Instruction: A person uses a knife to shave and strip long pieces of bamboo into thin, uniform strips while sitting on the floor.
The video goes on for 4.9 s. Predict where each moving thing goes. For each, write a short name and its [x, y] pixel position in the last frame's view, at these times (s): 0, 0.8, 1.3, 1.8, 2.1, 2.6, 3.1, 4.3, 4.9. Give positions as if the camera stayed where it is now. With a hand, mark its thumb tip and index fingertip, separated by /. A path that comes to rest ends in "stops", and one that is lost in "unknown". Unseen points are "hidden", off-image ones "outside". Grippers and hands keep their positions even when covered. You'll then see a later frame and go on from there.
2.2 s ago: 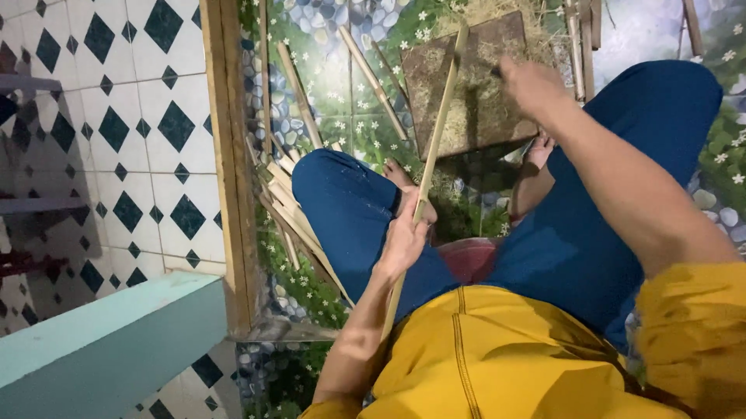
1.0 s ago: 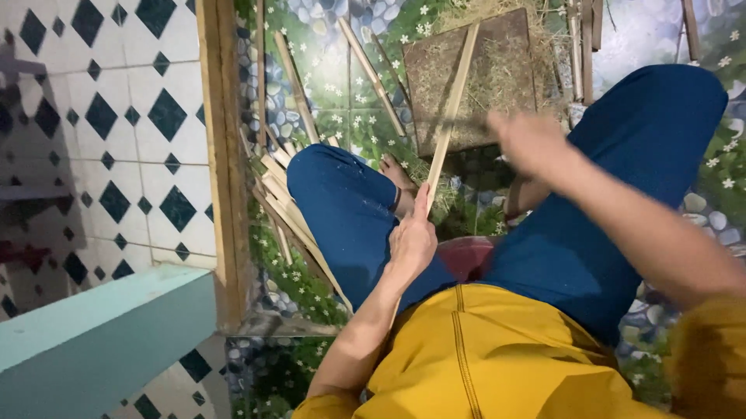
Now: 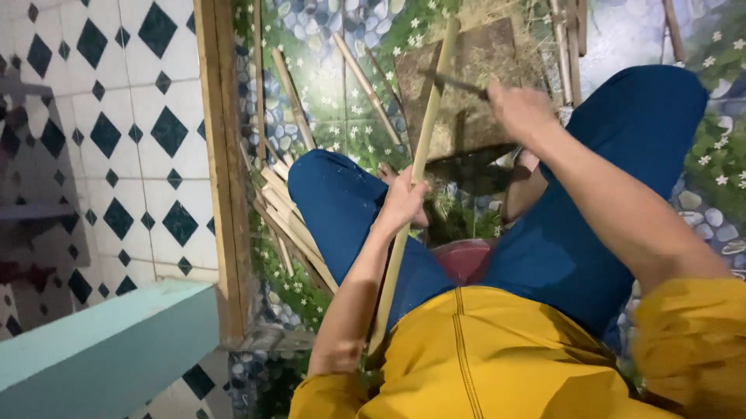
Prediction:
dark-bladed knife: [466, 87] [441, 153] [446, 129] [457, 94] [454, 105] [460, 95] [462, 93] [446, 130] [494, 44]
long greenish bamboo strip: [415, 180] [413, 169] [413, 170] [419, 167] [416, 167] [420, 163] [413, 166] [418, 173] [421, 206]
left hand: [425, 183]/[419, 169] [429, 171]/[428, 171] [420, 161]/[423, 153] [422, 161]/[431, 158] [419, 158]/[431, 142] [421, 163]/[436, 148] [418, 161]/[424, 139] [422, 171]/[426, 148] [429, 209]/[428, 178]
right hand: [498, 105]/[499, 106] [474, 166]/[451, 149] [471, 152]/[463, 140] [484, 125]/[480, 106] [480, 140]/[474, 116] [483, 125]/[475, 105] [480, 120]/[474, 99] [471, 147]/[455, 129] [520, 82]/[518, 74]

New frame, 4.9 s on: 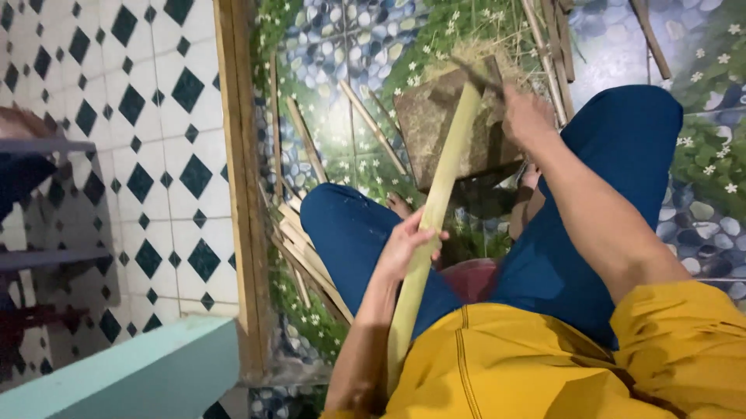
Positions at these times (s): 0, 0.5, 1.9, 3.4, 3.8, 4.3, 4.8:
dark-bladed knife: [484, 81] [470, 119] [447, 136] [465, 107] [452, 135] [470, 123] [478, 96]
long greenish bamboo strip: [429, 230] [427, 226] [423, 217] [424, 223] [419, 221] [409, 219] [421, 228]
left hand: [436, 233]/[433, 204] [434, 235]/[430, 208] [427, 195]/[429, 179] [425, 205]/[428, 188] [418, 202]/[421, 184] [413, 194]/[425, 186] [424, 191]/[436, 212]
right hand: [511, 112]/[509, 105] [492, 139]/[488, 138] [473, 159]/[460, 143] [482, 126]/[473, 110] [488, 153]/[484, 151] [478, 142]/[483, 135] [495, 126]/[485, 121]

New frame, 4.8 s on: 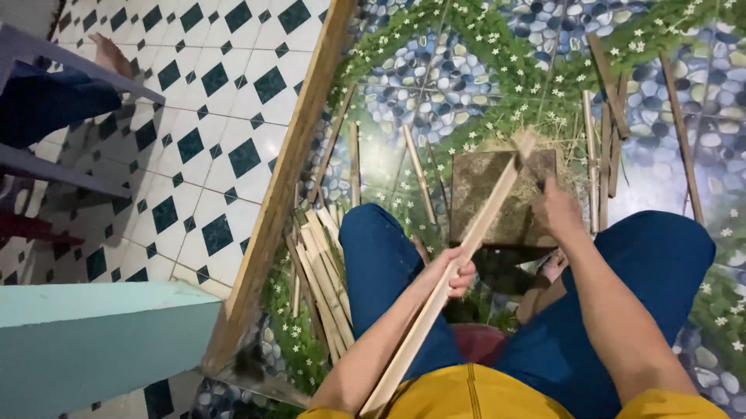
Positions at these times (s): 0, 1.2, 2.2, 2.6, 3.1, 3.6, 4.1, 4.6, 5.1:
dark-bladed knife: [536, 177] [500, 206] [502, 206] [522, 196] [533, 159] [509, 189] [474, 229] [488, 216] [486, 210]
long greenish bamboo strip: [449, 275] [449, 273] [440, 272] [440, 265] [452, 271] [452, 269] [442, 263] stops
left hand: [463, 242]/[468, 265] [470, 257]/[458, 237] [460, 257]/[453, 237] [451, 249]/[467, 255] [459, 257]/[476, 266] [461, 250]/[475, 260] [449, 245]/[457, 248] [447, 239]/[455, 244] [454, 242]/[463, 249]
right hand: [544, 208]/[535, 201] [522, 230]/[517, 223] [520, 223]/[521, 230] [531, 208]/[535, 210] [546, 201]/[549, 184] [524, 215]/[523, 208] [505, 250]/[500, 239] [510, 239]/[507, 227] [506, 236]/[502, 224]

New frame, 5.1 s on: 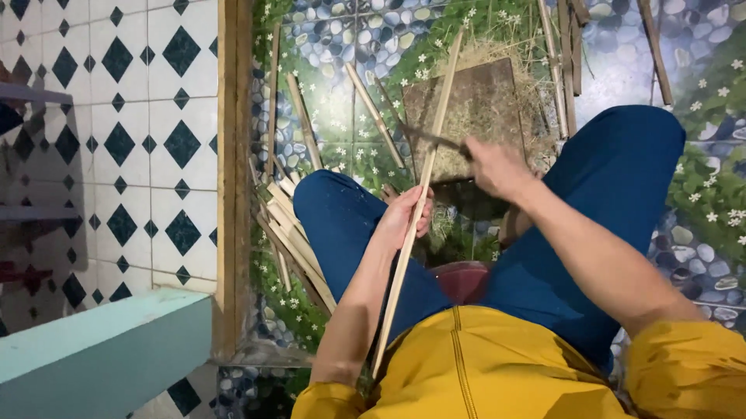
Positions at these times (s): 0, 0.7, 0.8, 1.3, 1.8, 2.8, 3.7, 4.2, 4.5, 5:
dark-bladed knife: [449, 144] [438, 179] [437, 199] [485, 238] [586, 247] [515, 265] hidden hidden hidden hidden
long greenish bamboo strip: [417, 207] [351, 198] [334, 208] [300, 298] [383, 282] [379, 290] hidden hidden hidden hidden
left hand: [422, 187]/[433, 192] [372, 140]/[372, 133] [360, 137]/[358, 130] [278, 171]/[274, 157] [271, 154]/[296, 130] [322, 152]/[363, 148] [349, 254]/[351, 254] [352, 278]/[343, 287] [353, 293]/[337, 305] [356, 282]/[346, 288]
right hand: [474, 167]/[468, 155] [435, 215]/[439, 217] [433, 224]/[432, 225] [485, 293]/[479, 255] [566, 302]/[557, 265] [512, 315]/[508, 310] [605, 316]/[617, 317] unknown

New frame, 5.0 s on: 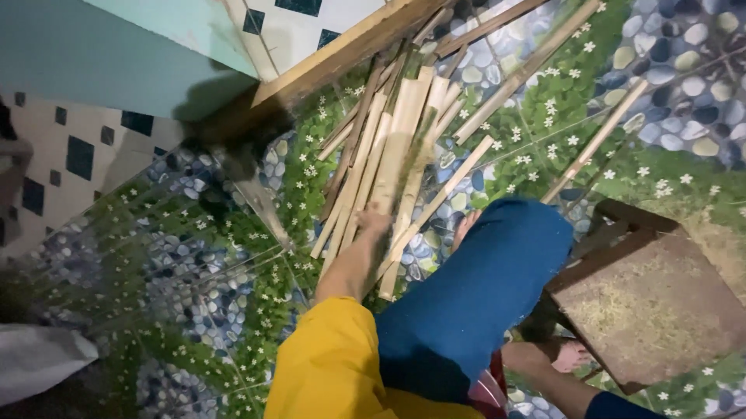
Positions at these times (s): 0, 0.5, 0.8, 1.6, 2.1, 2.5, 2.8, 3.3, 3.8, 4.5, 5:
dark-bladed knife: hidden hidden hidden hidden [706, 357] [693, 331] [645, 330] [653, 341] [682, 327] [676, 327] [728, 332]
shorter pale bamboo strip: hidden [395, 151] [403, 153] [663, 313] [573, 323] [584, 343] [585, 324] [593, 334] [607, 342] [601, 356] [612, 356]
left hand: [389, 213]/[373, 203] [390, 210]/[372, 208] [386, 204]/[395, 216] [602, 347]/[610, 323] [604, 324]/[603, 316] [610, 355]/[612, 335] [601, 338]/[610, 318] [605, 354]/[621, 324] [608, 363]/[629, 334] [614, 381]/[625, 337] [651, 384]/[654, 336]
right hand: [493, 363]/[502, 374] [506, 360]/[511, 368] [505, 358]/[511, 370] [745, 414]/[743, 413] [675, 388]/[699, 381] [668, 369]/[678, 363] [640, 369]/[646, 360] [649, 381]/[655, 368] [668, 368]/[667, 362] [664, 369]/[669, 364] [689, 370]/[698, 366]

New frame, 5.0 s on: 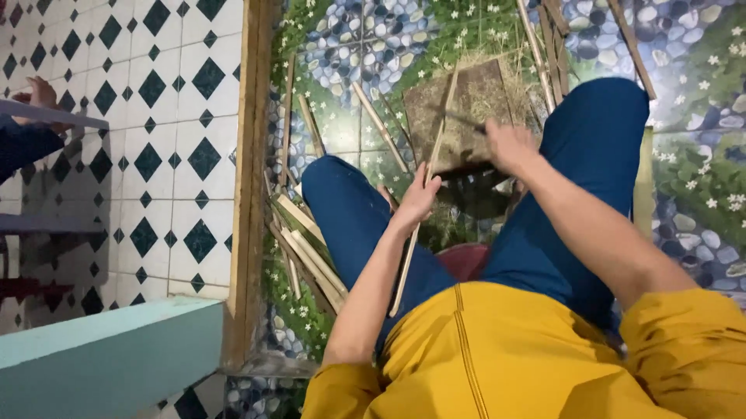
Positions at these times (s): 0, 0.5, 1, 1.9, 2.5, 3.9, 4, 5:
dark-bladed knife: [464, 119] [473, 100] [468, 109] [459, 147] [455, 142] [457, 157] [446, 173] [459, 123]
shorter pale bamboo strip: [424, 192] [424, 192] [424, 188] [424, 208] [425, 208] [424, 206] [425, 206] [418, 208]
left hand: [438, 178]/[426, 163] [440, 178]/[429, 159] [440, 185]/[431, 158] [435, 208]/[429, 182] [436, 206]/[430, 188] [434, 203]/[428, 186] [433, 203]/[427, 188] [423, 191]/[418, 175]
right hand: [492, 147]/[492, 140] [504, 120]/[501, 117] [494, 134]/[494, 128] [482, 156]/[475, 149] [486, 158]/[484, 152] [483, 171]/[485, 159] [483, 180]/[479, 167] [482, 149]/[489, 138]

